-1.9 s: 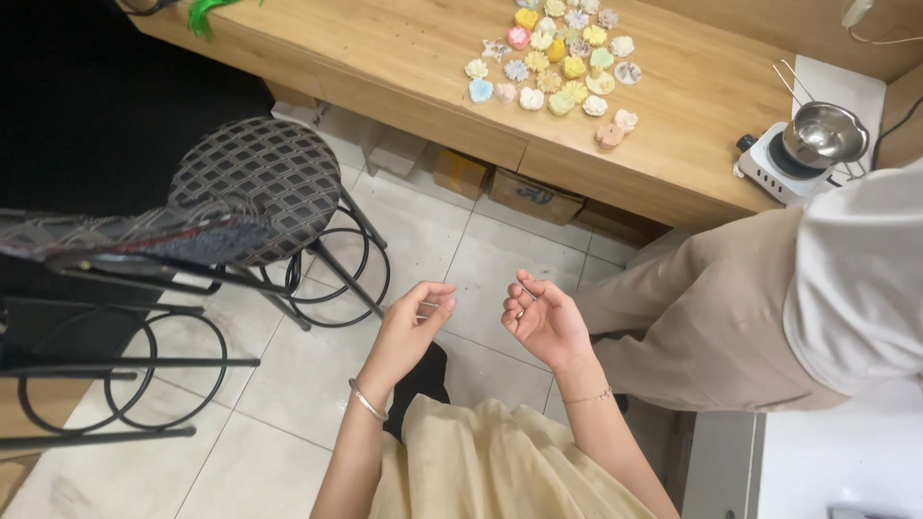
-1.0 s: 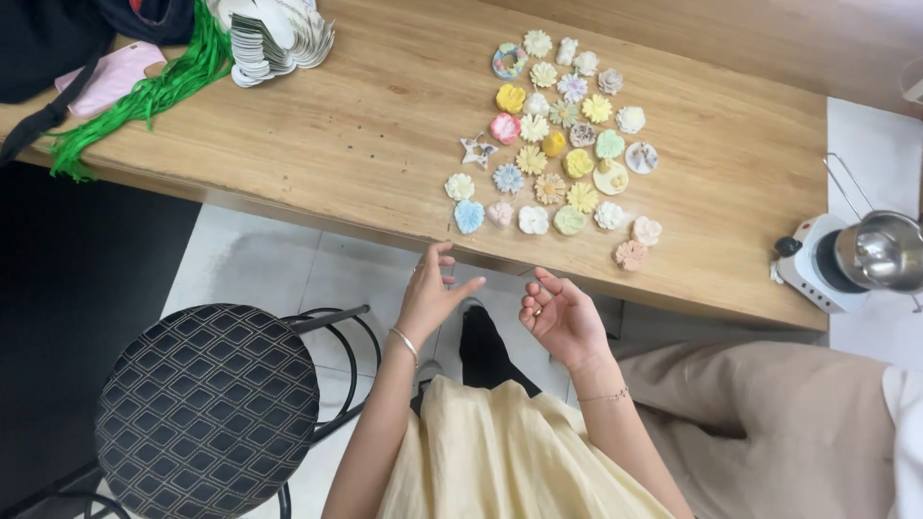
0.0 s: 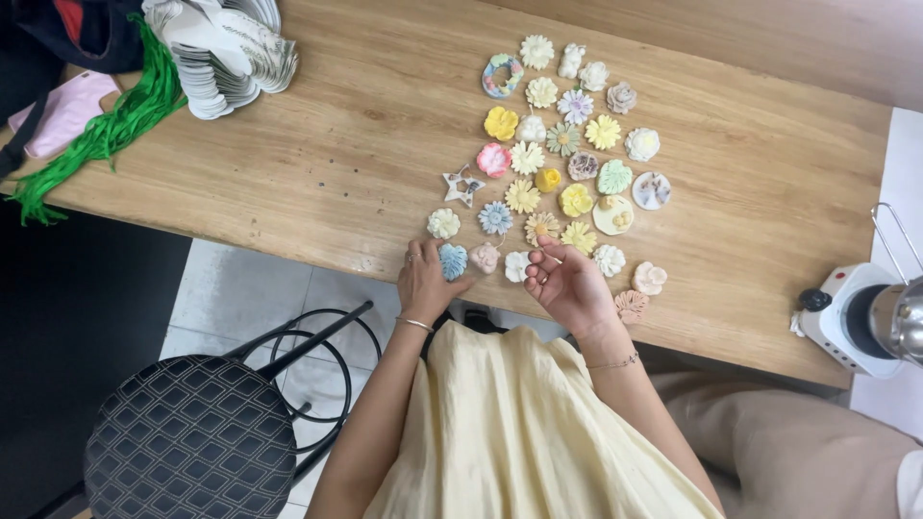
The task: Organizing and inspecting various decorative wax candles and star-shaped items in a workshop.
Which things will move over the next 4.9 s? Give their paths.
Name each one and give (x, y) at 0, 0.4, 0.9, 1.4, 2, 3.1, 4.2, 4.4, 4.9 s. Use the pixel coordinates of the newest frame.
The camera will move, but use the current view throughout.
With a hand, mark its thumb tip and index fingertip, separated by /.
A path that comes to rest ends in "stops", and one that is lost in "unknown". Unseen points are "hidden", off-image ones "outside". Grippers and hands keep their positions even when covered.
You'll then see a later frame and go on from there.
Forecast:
white star-shaped wax piece with shells: (460, 186) (460, 186) (466, 196) (485, 184) (488, 219) (422, 218) (381, 470) outside outside
left hand: (469, 278)/(439, 242) (451, 218)/(435, 184) (467, 217)/(453, 178) (492, 203)/(469, 184) (493, 249)/(470, 193) (449, 256)/(415, 162) (424, 463)/(322, 456) outside outside
right hand: (551, 248)/(543, 241) (569, 257)/(563, 248) (567, 272)/(561, 264) (550, 239)/(519, 226) (564, 219)/(505, 185) (499, 211)/(437, 188) (409, 376)/(361, 412) (349, 473)/outside outside

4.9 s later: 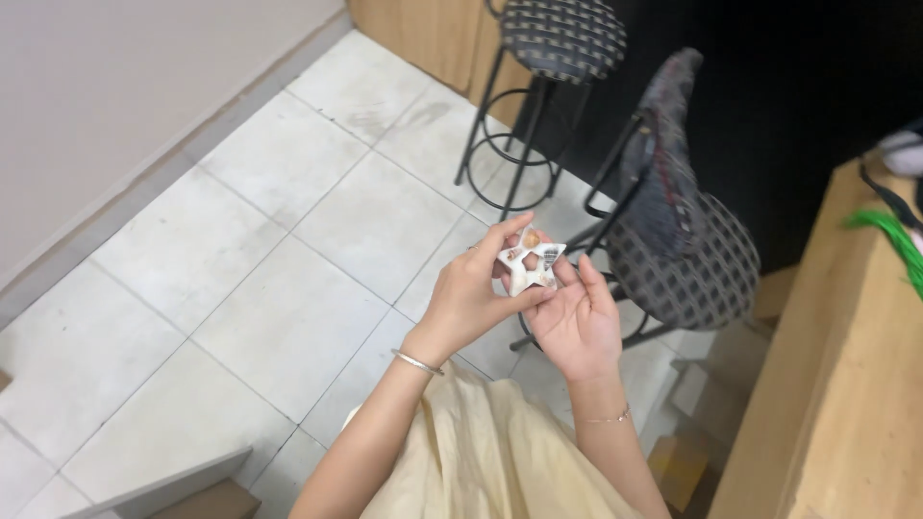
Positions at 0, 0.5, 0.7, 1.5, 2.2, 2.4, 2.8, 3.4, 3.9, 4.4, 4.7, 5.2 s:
white star-shaped wax piece with shells: (531, 261) (234, 253) (128, 268) outside outside outside outside outside hidden hidden hidden hidden
left hand: (548, 297)/(529, 213) (271, 269)/(193, 216) (172, 270)/(74, 243) outside outside outside outside unknown
right hand: (585, 258)/(539, 237) (291, 213)/(246, 224) (184, 218)/(140, 242) outside outside outside outside outside unknown

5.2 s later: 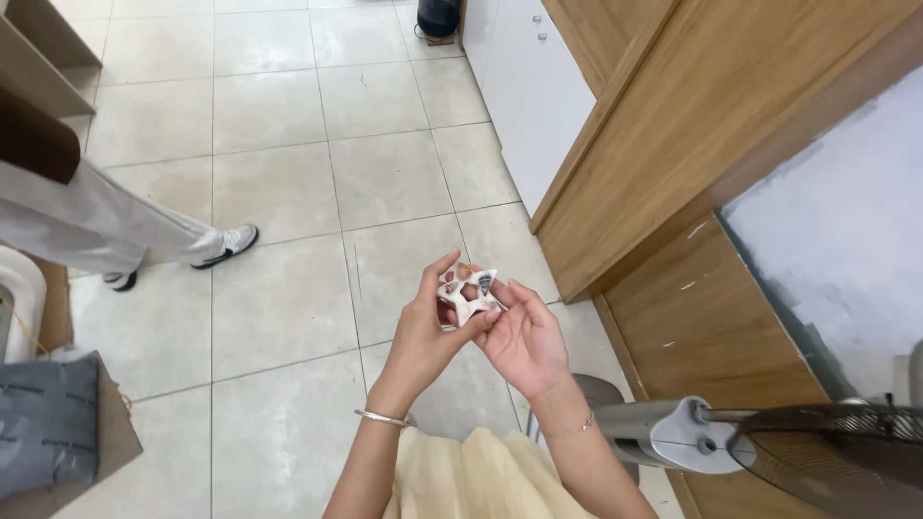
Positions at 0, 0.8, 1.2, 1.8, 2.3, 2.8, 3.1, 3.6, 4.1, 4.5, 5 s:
white star-shaped wax piece with shells: (469, 291) outside outside outside outside outside outside outside outside outside outside
left hand: (494, 315)/(456, 252) (486, 33)/(465, 7) outside outside outside outside outside outside outside outside outside
right hand: (512, 281)/(475, 270) (504, 27)/(484, 22) outside outside outside outside outside outside stops

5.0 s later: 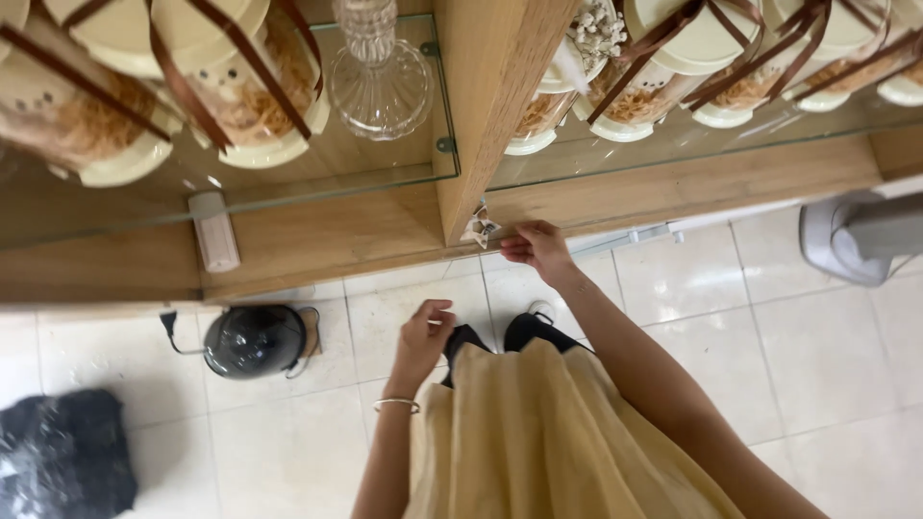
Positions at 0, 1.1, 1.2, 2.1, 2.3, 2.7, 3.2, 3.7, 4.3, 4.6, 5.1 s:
left hand: (453, 318)/(451, 307) (873, 446)/(867, 432) (906, 469)/(899, 455) outside outside outside outside outside outside outside outside
right hand: (523, 227)/(518, 229) outside outside outside outside outside outside outside outside outside outside

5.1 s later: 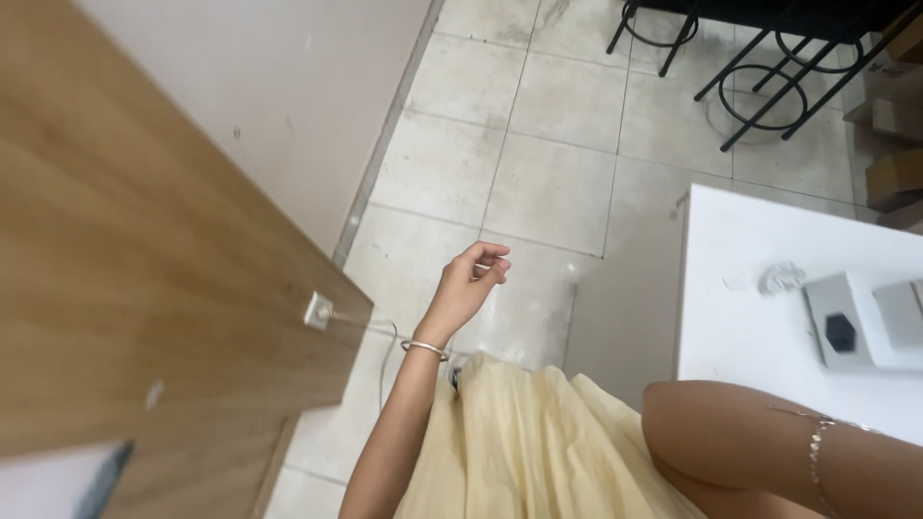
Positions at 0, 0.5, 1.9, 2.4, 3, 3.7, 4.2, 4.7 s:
left hand: (507, 265)/(507, 254) (565, 99)/(566, 97) outside outside outside outside outside outside

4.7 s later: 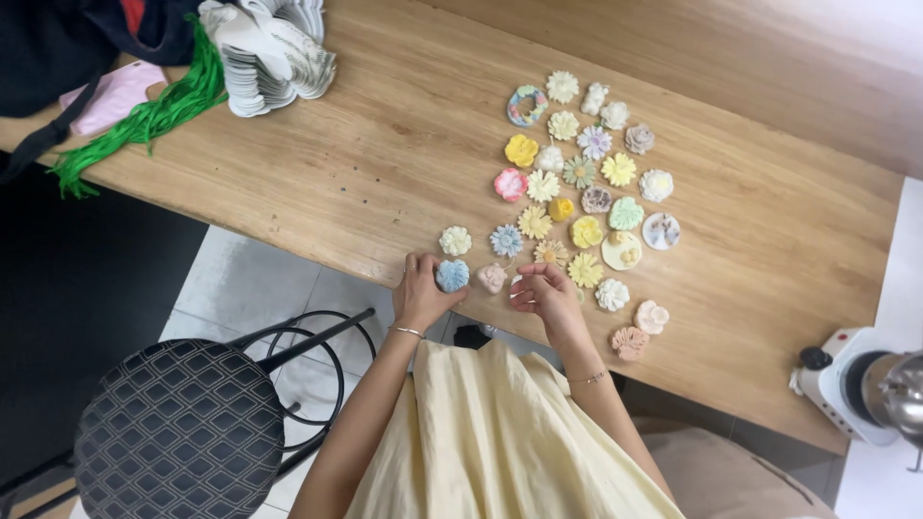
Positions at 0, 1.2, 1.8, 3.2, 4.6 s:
light blue leaf-shaped wax candle: (453, 275) outside outside outside outside
left hand: (464, 290)/(437, 262) (329, 508)/outside outside outside outside
right hand: (530, 278)/(520, 271) (309, 406)/(256, 431) outside outside outside

